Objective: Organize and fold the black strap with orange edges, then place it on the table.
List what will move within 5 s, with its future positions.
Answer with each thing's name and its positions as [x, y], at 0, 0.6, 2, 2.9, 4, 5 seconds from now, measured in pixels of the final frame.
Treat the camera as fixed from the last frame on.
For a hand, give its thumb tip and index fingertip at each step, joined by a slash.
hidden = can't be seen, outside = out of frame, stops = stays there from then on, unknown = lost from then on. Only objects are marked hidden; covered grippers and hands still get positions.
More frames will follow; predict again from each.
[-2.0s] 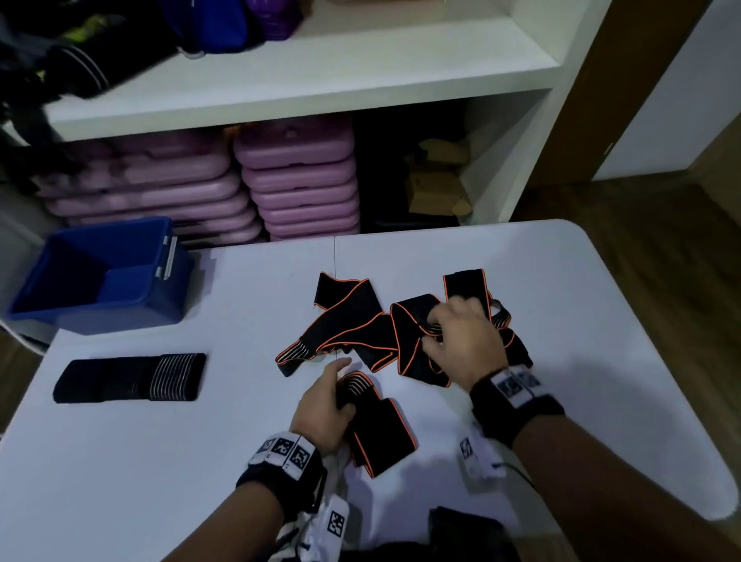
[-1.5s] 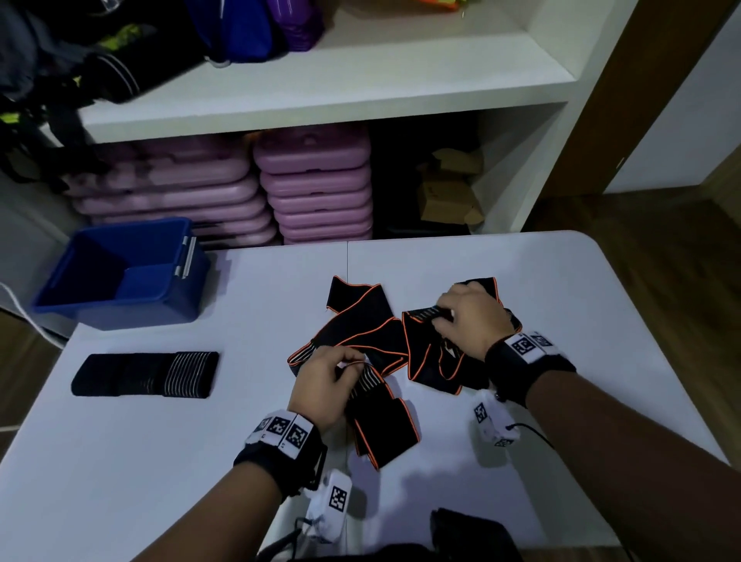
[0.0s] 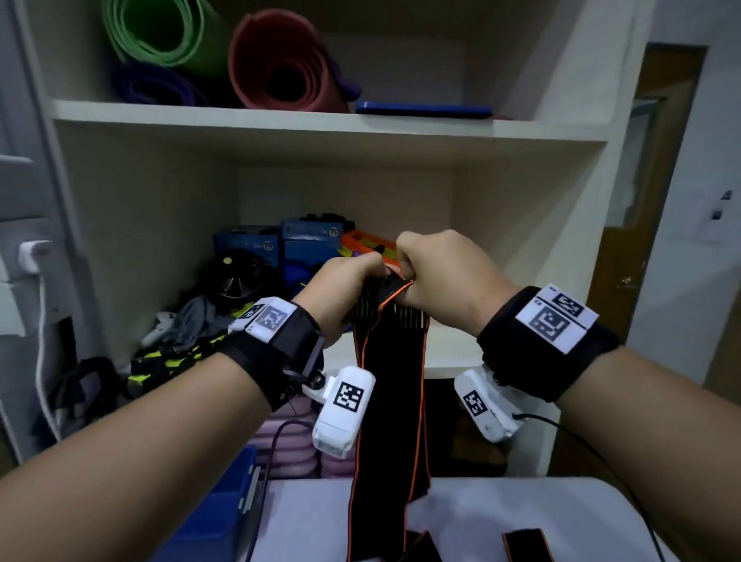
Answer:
black strap with orange edges: [391, 411] [373, 414] [325, 511] outside outside outside
black strap with orange edges: [423, 548] [423, 548] [423, 548] outside outside outside
left hand: [388, 275]/[395, 284] [368, 296]/[393, 277] outside/[360, 546] outside outside outside
right hand: [390, 289]/[409, 271] [388, 303]/[394, 292] [346, 371]/[352, 376] [344, 545]/[352, 535] outside outside

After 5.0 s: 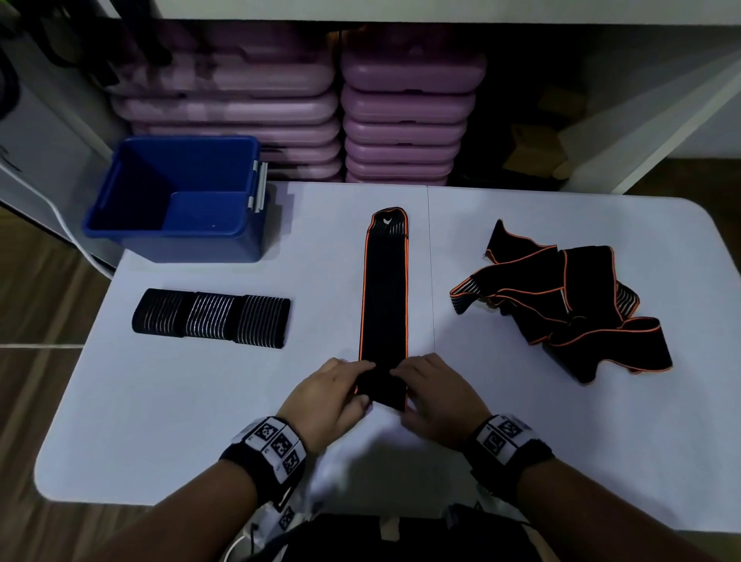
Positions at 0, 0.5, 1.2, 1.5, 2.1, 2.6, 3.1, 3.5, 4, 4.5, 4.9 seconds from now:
black strap with orange edges: [384, 307] [389, 298] [388, 295] [389, 295] [384, 317] [384, 315] [383, 309] [383, 340] [387, 337] [382, 341] [307, 370]
left hand: [366, 398]/[372, 360] [362, 358]/[372, 349] [369, 343]/[368, 355] [372, 347]/[377, 334] [376, 385]/[372, 363] [369, 355]/[354, 347] [368, 355]/[369, 329] [367, 345]/[347, 374] [376, 337]/[364, 329] [374, 347]/[371, 338] [286, 375]/[284, 357]
right hand: [401, 408]/[392, 373] [410, 359]/[419, 380] [406, 343]/[410, 369] [407, 346]/[411, 335] [404, 378]/[400, 364] [397, 355]/[420, 342] [413, 365]/[397, 333] [409, 347]/[423, 375] [386, 343]/[410, 353] [386, 352]/[396, 365] [310, 381]/[313, 364]

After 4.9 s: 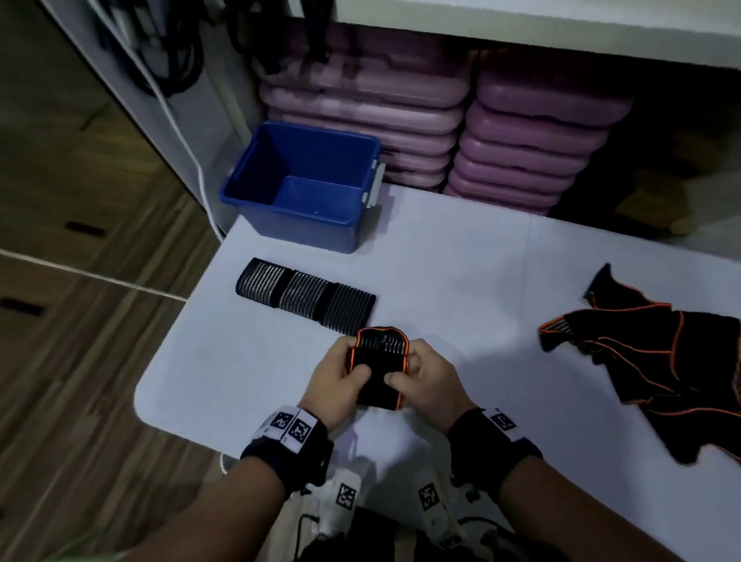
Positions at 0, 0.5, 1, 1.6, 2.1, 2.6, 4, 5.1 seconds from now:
black strap with orange edges: [380, 367] [231, 341] [234, 332] stops
black strap with orange edges: [628, 340] [628, 340] [628, 340] [583, 314] [540, 314] [515, 298] [602, 222] [647, 139]
left hand: [365, 367]/[367, 350] [217, 337]/[216, 322] [300, 310]/[300, 303] [559, 342]/[568, 333] [493, 307]/[493, 304] [508, 302]/[510, 292] outside unknown
right hand: [388, 379]/[394, 364] [241, 345]/[254, 351] [366, 335]/[375, 347] [629, 351]/[635, 354] [647, 309]/[651, 312] [616, 329]/[599, 311] outside unknown

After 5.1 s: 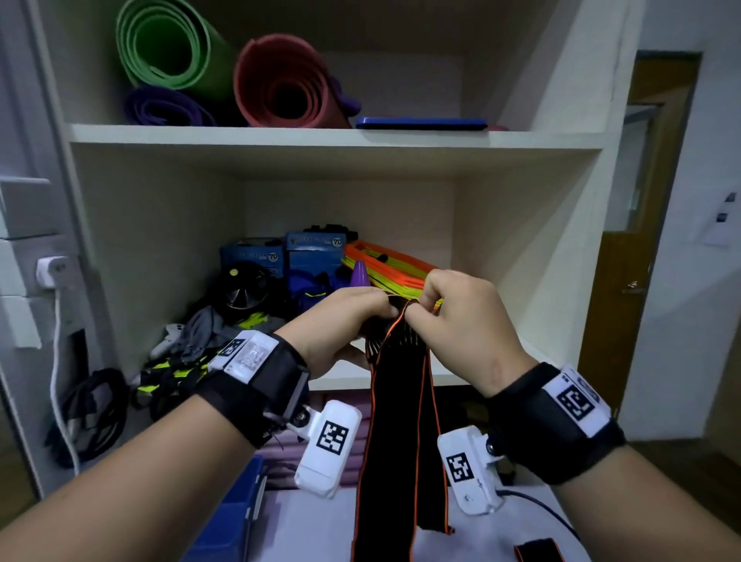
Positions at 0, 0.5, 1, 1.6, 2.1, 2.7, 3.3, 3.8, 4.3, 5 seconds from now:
black strap with orange edges: [396, 438] [388, 432] [375, 442] [408, 458] outside outside outside outside outside outside
left hand: [394, 313]/[403, 315] [389, 316]/[402, 297] [372, 333]/[399, 302] [406, 495]/[423, 476] outside outside outside outside outside outside
right hand: [414, 309]/[432, 317] [398, 305]/[411, 304] [376, 302]/[384, 310] [414, 325]/[421, 335] [397, 481]/[407, 487] [388, 547]/[399, 541] outside outside outside outside

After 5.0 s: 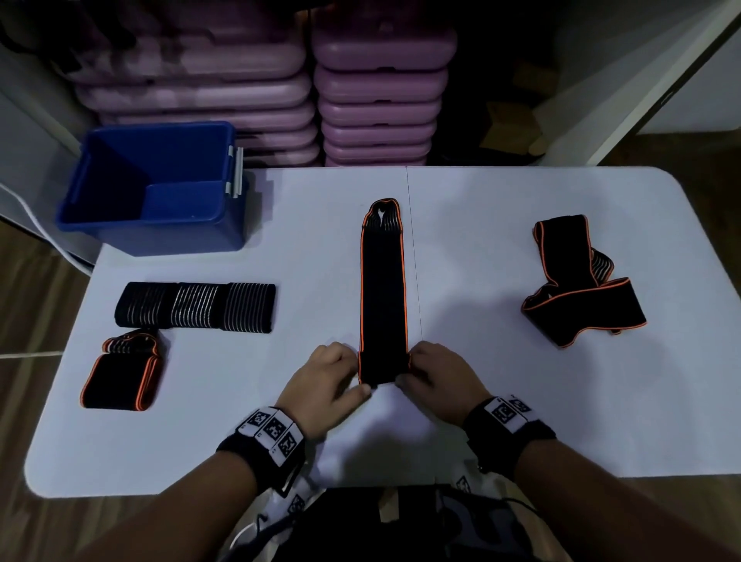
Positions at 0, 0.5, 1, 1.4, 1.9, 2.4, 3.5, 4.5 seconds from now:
black strap with orange edges: [383, 293] [384, 288] [382, 284] [383, 279] [380, 279] [382, 278] [380, 284] [387, 315]
left hand: [368, 386]/[359, 380] [362, 380]/[361, 369] [369, 375]/[366, 354] [364, 345]/[362, 357] [366, 347]/[371, 323] [374, 351]/[376, 325] [371, 327]/[373, 315] [376, 323]/[368, 314]
right hand: [400, 378]/[415, 385] [402, 365]/[418, 374] [406, 362]/[407, 363] [403, 339]/[412, 354] [399, 336]/[406, 319] [399, 357]/[386, 329] [399, 332]/[392, 314] [407, 329]/[412, 327]

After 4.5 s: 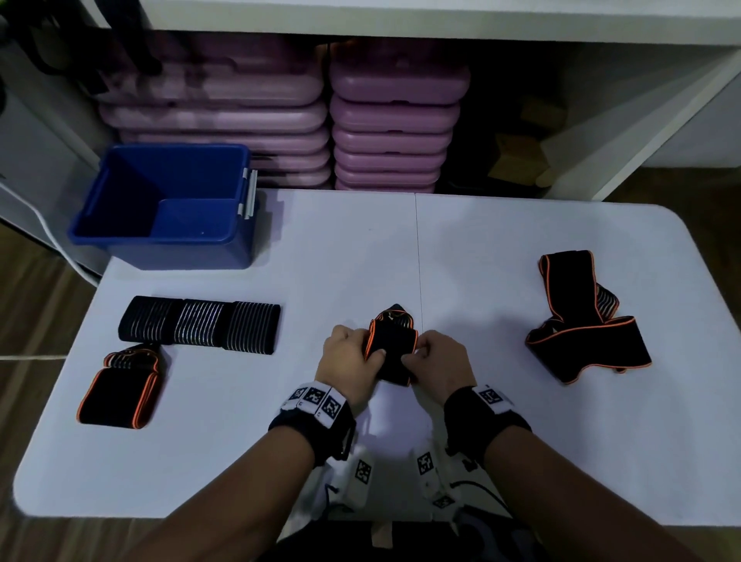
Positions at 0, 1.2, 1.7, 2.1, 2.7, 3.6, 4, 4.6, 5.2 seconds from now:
black strap with orange edges: [391, 344] [150, 397] [144, 388] [170, 395] hidden hidden hidden hidden hidden
black strap with orange edges: [584, 319] [584, 319] [584, 319] [584, 319] [551, 325] [578, 322] [625, 282] [585, 203] [523, 125]
left hand: [379, 350]/[372, 340] [131, 413]/[122, 393] [172, 387]/[169, 367] [408, 332]/[413, 325] [580, 316]/[588, 299] [560, 291]/[552, 295] [644, 200]/[614, 208] outside unknown
right hand: [410, 358]/[416, 357] [191, 381]/[202, 388] [211, 371]/[239, 379] [475, 331]/[489, 349] [627, 308]/[620, 302] [677, 287]/[691, 269] outside/[739, 209] outside unknown

